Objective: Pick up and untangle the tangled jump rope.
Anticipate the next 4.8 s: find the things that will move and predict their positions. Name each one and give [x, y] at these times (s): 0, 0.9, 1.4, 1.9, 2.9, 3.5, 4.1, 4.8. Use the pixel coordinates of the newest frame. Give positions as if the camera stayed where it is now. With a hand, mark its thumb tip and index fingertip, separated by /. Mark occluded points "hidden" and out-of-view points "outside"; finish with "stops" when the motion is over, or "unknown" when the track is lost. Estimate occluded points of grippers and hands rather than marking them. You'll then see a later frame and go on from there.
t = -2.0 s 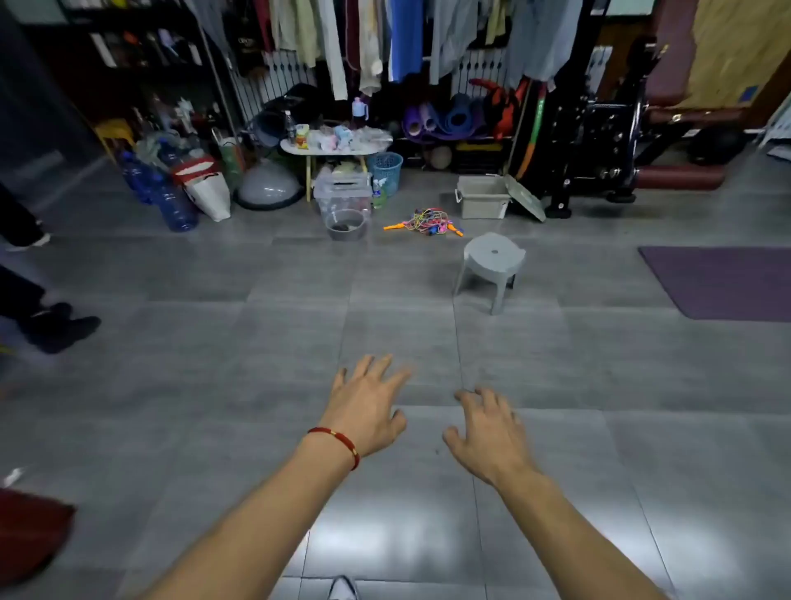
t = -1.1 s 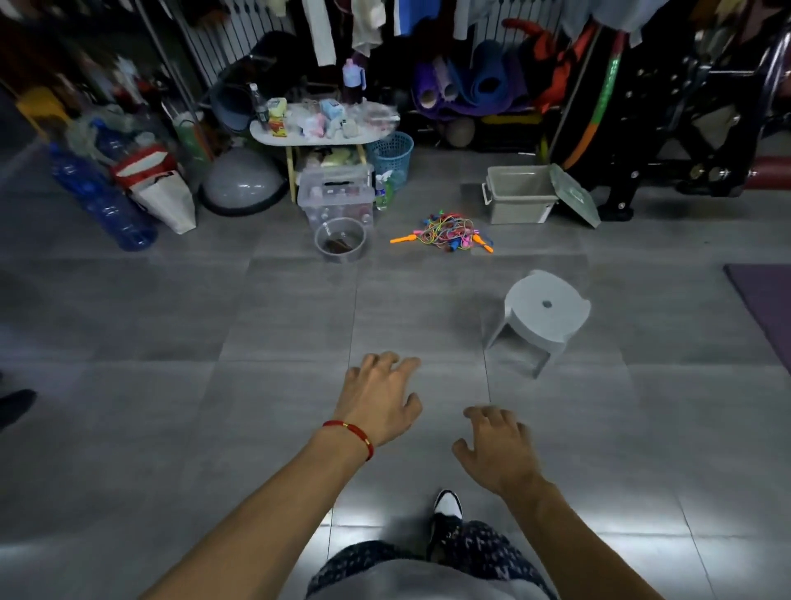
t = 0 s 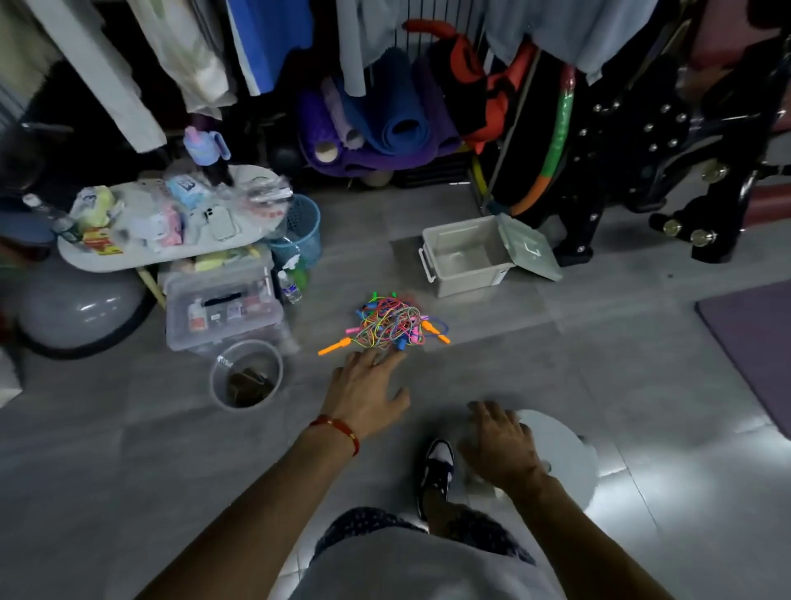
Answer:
red jump rope with blue handles: hidden hidden [418, 237] [395, 294] [434, 301] [446, 287] [428, 295] [406, 301]
left hand: [404, 392]/[403, 352] [400, 200]/[399, 200] [409, 262]/[393, 255] [396, 317]/[378, 309] [439, 305]/[431, 304] [424, 303]/[428, 305] [437, 297]/[432, 295] [410, 292]/[414, 296]
right hand: [459, 441]/[471, 403] [470, 231]/[475, 218] [463, 270]/[459, 268] [394, 308]/[390, 303] [433, 297]/[438, 292] [439, 274]/[435, 281] [432, 272]/[429, 278] [434, 296]/[432, 299]

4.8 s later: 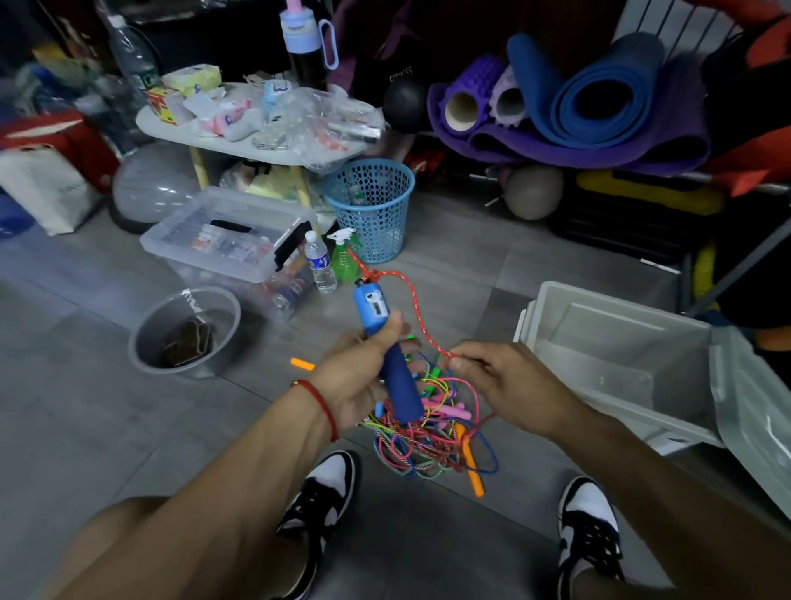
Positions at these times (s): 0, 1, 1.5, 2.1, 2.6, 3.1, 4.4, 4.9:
tangled bundle of multicolored jump ropes: [423, 433] [423, 433] [423, 433] [423, 433] [423, 433] [423, 433] [480, 507] [510, 403]
red jump rope with blue handles: [389, 334] [426, 526] [419, 503] [410, 429] [416, 427] [424, 432] [444, 394] [458, 260]
left hand: [402, 317]/[412, 335] [379, 541]/[355, 524] [366, 529]/[365, 555] [350, 429]/[350, 461] [435, 478]/[419, 428] [362, 431]/[349, 445] [440, 400]/[433, 415] [425, 310]/[425, 285]
right hand: [449, 357]/[446, 366] [458, 445]/[466, 450] [509, 461]/[514, 458] [491, 441]/[506, 439] [423, 443]/[444, 449] [495, 446]/[507, 444] [454, 405]/[475, 411] [508, 340]/[517, 346]

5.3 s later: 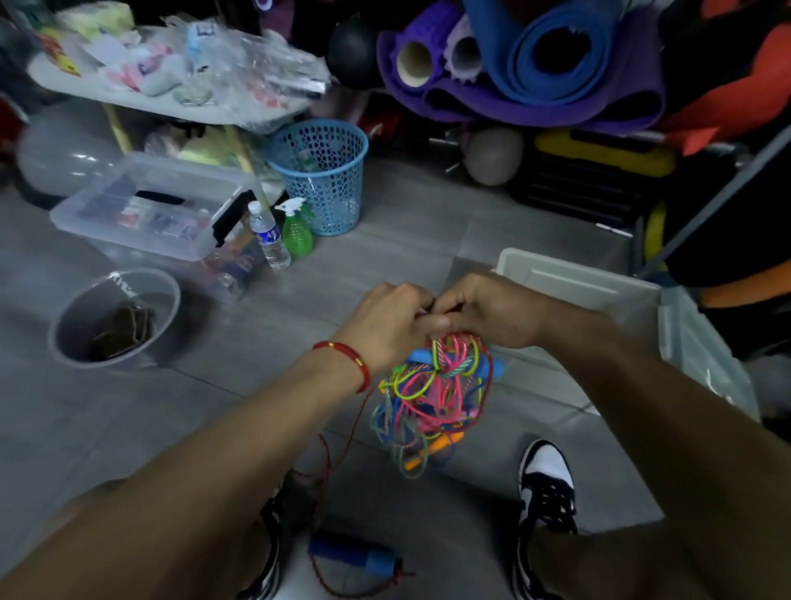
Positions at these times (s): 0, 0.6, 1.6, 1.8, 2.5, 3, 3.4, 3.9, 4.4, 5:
tangled bundle of multicolored jump ropes: [435, 390] [436, 370] [430, 354] [436, 347] [408, 402] [419, 425] [415, 424] [428, 445] [423, 443] [439, 467]
red jump rope with blue handles: [371, 393] [406, 300] [370, 274] [389, 275] [452, 334] [456, 336] [454, 299] [471, 297] [479, 334] [438, 318]
left hand: [451, 320]/[433, 323] [393, 288]/[399, 309] [344, 269]/[357, 273] [352, 270]/[365, 277] [337, 301]/[356, 311] [349, 315]/[364, 328] [339, 323]/[358, 324] [358, 333]/[377, 335] [358, 316]/[374, 329] [404, 312]/[403, 335]
right hand: [432, 329]/[431, 334] [455, 304]/[460, 306] [508, 305]/[494, 304] [521, 287]/[511, 286] [519, 379]/[528, 366] [503, 361]/[512, 361] [493, 333]/[510, 328] [506, 295]/[498, 309] [527, 367]/[536, 380] [422, 330]/[427, 325]

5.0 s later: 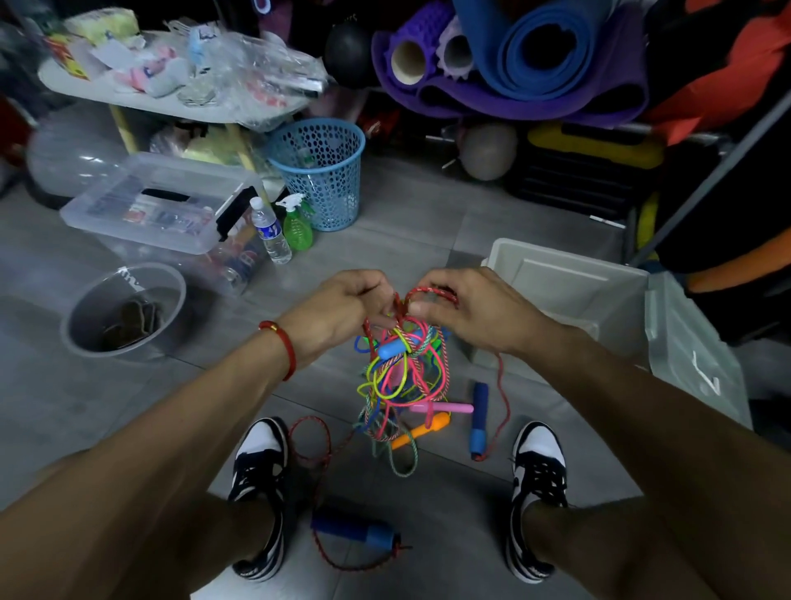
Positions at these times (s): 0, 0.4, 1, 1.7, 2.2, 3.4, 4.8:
tangled bundle of multicolored jump ropes: [405, 369] [412, 355] [403, 360] [403, 351] [412, 355] [415, 380] [421, 364]
red jump rope with blue handles: [426, 293] [419, 306] [409, 311] [417, 304] [436, 299] [434, 302] [439, 298]
left hand: [395, 288]/[394, 308] [397, 294]/[386, 321] [408, 307]/[410, 294] [396, 313]/[407, 297] [401, 324]/[409, 308] [421, 322]/[416, 325] [433, 335]/[410, 319]
right hand: [412, 304]/[417, 301] [422, 302]/[424, 295] [413, 317]/[414, 292] [417, 301]/[423, 297] [443, 300]/[441, 301] [437, 294]/[436, 283] [435, 306]/[433, 308]

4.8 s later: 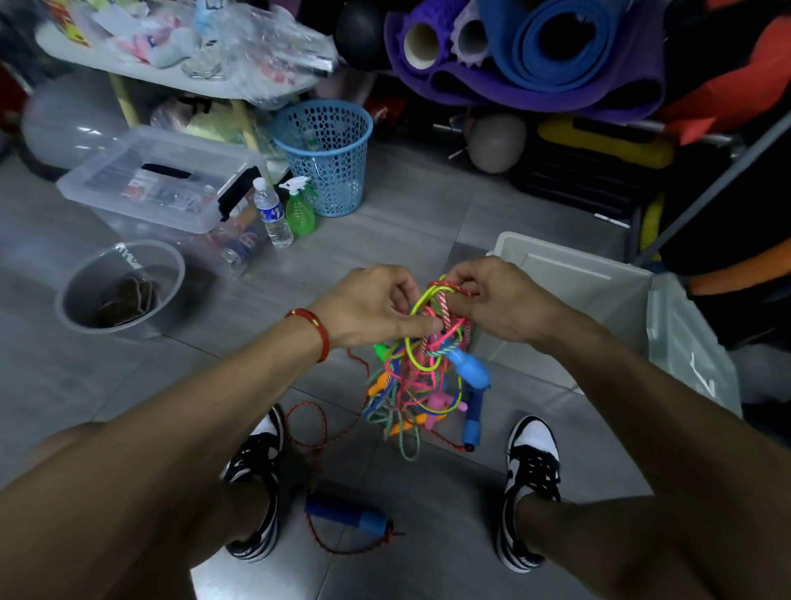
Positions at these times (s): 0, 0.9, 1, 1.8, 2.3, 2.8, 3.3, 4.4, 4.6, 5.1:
tangled bundle of multicolored jump ropes: [426, 353] [419, 354] [418, 350] [413, 343] [417, 354] [403, 360] [406, 354] [399, 349] [402, 348] [398, 356]
red jump rope with blue handles: [447, 287] [440, 308] [437, 302] [463, 273] [492, 327] [504, 316] [488, 278] [449, 280] [456, 275] [469, 270]
left hand: [441, 324]/[417, 307] [417, 314]/[425, 317] [416, 312]/[430, 309] [395, 301]/[397, 289] [406, 319]/[412, 302] [392, 327]/[401, 311] [403, 316]/[399, 298] [399, 292]/[390, 273] [397, 284]/[390, 268] [412, 296]/[391, 279]
right hand: [443, 295]/[441, 297] [471, 318]/[458, 320] [451, 324]/[436, 324] [472, 263]/[479, 291] [466, 281]/[487, 289] [496, 235]/[520, 264] [464, 281]/[461, 294] [422, 283]/[440, 293] [433, 284]/[432, 292] [433, 285]/[436, 289]

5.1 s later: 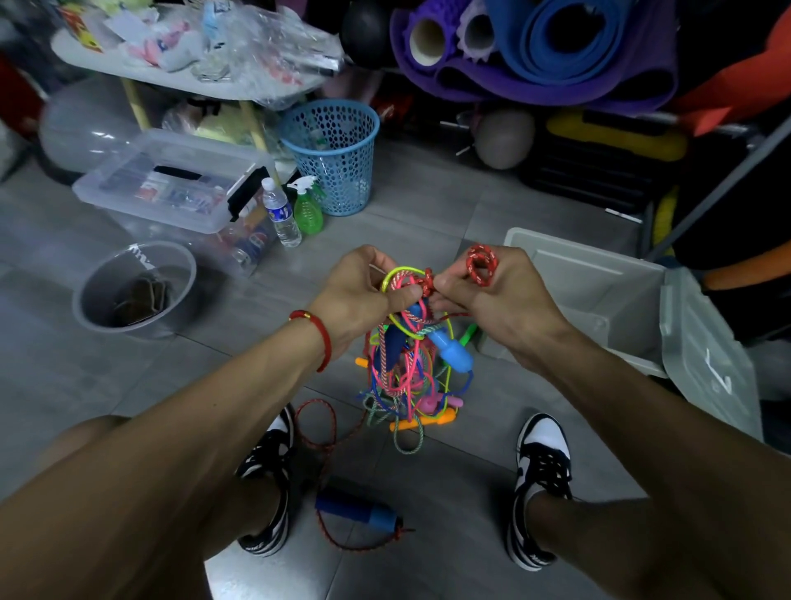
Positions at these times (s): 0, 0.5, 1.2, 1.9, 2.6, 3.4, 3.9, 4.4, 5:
tangled bundle of multicolored jump ropes: [405, 353] [402, 368] [411, 380] [414, 377] [395, 375] [390, 350] [380, 343] [356, 364] [383, 415]
red jump rope with blue handles: [476, 266] [450, 285] [472, 272] [491, 251] [497, 323] [429, 388] [422, 377] [445, 335] [443, 323]
left hand: [419, 292]/[397, 276] [405, 304]/[402, 282] [421, 322]/[421, 300] [418, 321]/[418, 300] [405, 308]/[407, 304] [396, 278]/[401, 277] [384, 275]/[392, 273] [355, 308]/[365, 306] [429, 380]/[420, 359]
right hand: [440, 281]/[443, 286] [467, 275]/[472, 277] [488, 230]/[489, 247] [520, 201]/[518, 220] [509, 276]/[505, 279] [435, 357]/[441, 337] [422, 378]/[413, 363] [456, 319]/[454, 329] [482, 236]/[482, 258]

